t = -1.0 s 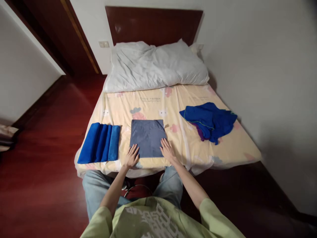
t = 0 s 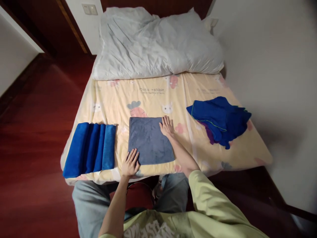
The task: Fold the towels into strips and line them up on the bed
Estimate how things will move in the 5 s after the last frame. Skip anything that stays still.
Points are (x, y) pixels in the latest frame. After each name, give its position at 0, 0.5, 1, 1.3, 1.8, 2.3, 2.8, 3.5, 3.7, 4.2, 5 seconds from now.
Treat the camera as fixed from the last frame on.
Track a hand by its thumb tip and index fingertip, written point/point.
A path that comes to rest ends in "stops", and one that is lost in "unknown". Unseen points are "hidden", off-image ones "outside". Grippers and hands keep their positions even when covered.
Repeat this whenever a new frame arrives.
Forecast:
left hand: (137, 162)/(140, 152) (138, 161)/(140, 152) (134, 166)/(136, 158) (130, 172)/(135, 165) (127, 173)/(133, 167) (127, 162)/(129, 160) (128, 161)/(129, 159) (128, 159)/(129, 159) stops
right hand: (160, 124)/(162, 118) (169, 167)/(165, 158) (173, 162)/(165, 157) (177, 170)/(167, 165) (176, 171)/(169, 167) (176, 161)/(173, 158) (176, 158)/(173, 157) stops

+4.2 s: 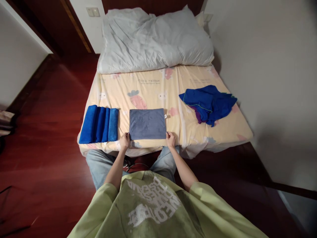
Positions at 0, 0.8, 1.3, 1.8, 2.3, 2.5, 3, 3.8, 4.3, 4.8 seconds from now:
small grey-blue towel: (148, 125) (147, 124) (147, 124) (147, 124) (147, 124) (147, 124) (148, 132) (148, 129) stops
left hand: (128, 133)/(129, 135) (129, 134)/(129, 134) (128, 134)/(129, 134) (130, 142)/(134, 136) (131, 138)/(135, 134) (131, 138)/(135, 135) (127, 149)/(133, 144) (129, 137)/(129, 138) stops
right hand: (167, 133)/(166, 133) (166, 133)/(166, 134) (166, 134)/(165, 133) (167, 140)/(163, 135) (165, 138)/(161, 132) (166, 136)/(161, 132) (169, 147)/(162, 143) (167, 135)/(166, 136) stops

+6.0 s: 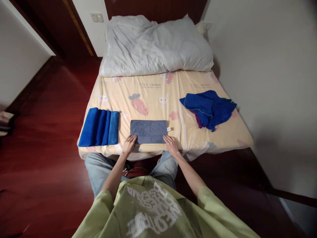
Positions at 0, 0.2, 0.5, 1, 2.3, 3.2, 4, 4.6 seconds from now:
small grey-blue towel: (149, 132) (149, 135) (148, 138) (148, 135) (148, 136) (148, 136) (148, 141) (148, 138)
left hand: (133, 144)/(138, 136) (131, 146)/(136, 140) (129, 150)/(135, 143) (130, 142)/(130, 142) (130, 140)/(129, 140) (132, 144)/(135, 140) (129, 150)/(136, 145) (129, 144)/(131, 141)
right hand: (167, 143)/(161, 137) (170, 146)/(162, 141) (170, 149)/(162, 143) (168, 141)/(167, 142) (167, 139)/(168, 141) (168, 142)/(164, 138) (169, 149)/(163, 144) (168, 142)/(166, 139)

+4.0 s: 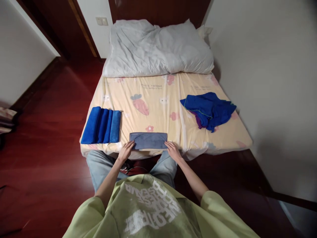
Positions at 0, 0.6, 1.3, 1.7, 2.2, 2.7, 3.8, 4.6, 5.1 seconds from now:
small grey-blue towel: (148, 141) (148, 138) (149, 136) (149, 136) (148, 137) (149, 134) (110, 127) stops
left hand: (129, 149)/(136, 144) (130, 143)/(132, 140) (131, 136)/(131, 138) (130, 136)/(129, 135) (133, 138)/(135, 136) (133, 137)/(137, 133) (109, 146)/(113, 141) (109, 147)/(113, 141) (110, 154)/(111, 145)
right hand: (169, 149)/(163, 144) (168, 142)/(166, 139) (166, 135)/(166, 137) (165, 134)/(165, 136) (165, 137)/(161, 134) (165, 138)/(160, 132) (115, 111)/(113, 112) (113, 112)/(111, 113) (128, 122)/(122, 115)

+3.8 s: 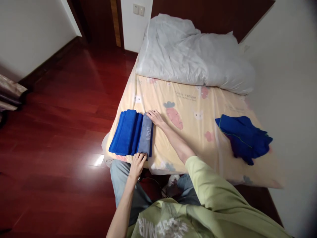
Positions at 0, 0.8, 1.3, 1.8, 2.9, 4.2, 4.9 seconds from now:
blue towel with green trim: (239, 132) (239, 132) (239, 132) (239, 132) (241, 128) (216, 165) (210, 162)
left hand: (144, 160)/(149, 154) (142, 159)/(146, 153) (143, 169)/(148, 160) (177, 171)/(181, 171) (170, 194)/(166, 191) (195, 189)/(197, 183) (176, 177)/(184, 172)
right hand: (150, 116)/(146, 115) (147, 116)/(144, 116) (166, 133)/(162, 124) (213, 173)/(210, 168) (244, 140)/(243, 135) (202, 200)/(199, 192) (197, 193)/(201, 184)

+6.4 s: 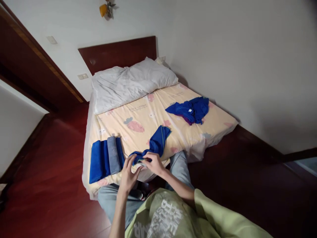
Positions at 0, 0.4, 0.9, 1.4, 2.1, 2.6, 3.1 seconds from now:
blue towel with green trim: (155, 145) (149, 153) (137, 176) (135, 171) (148, 138) (159, 127) (157, 120)
left hand: (139, 164)/(137, 154) (126, 184)/(132, 177) (104, 204)/(104, 204) (86, 187)/(90, 184) (87, 139)/(87, 139) (100, 125)/(101, 125) (111, 111)/(110, 113)
right hand: (142, 159)/(143, 160) (144, 171)/(140, 170) (163, 153)/(160, 154) (168, 138)/(167, 139) (194, 106)/(195, 105) (207, 96)/(210, 96) (195, 93)/(196, 91)

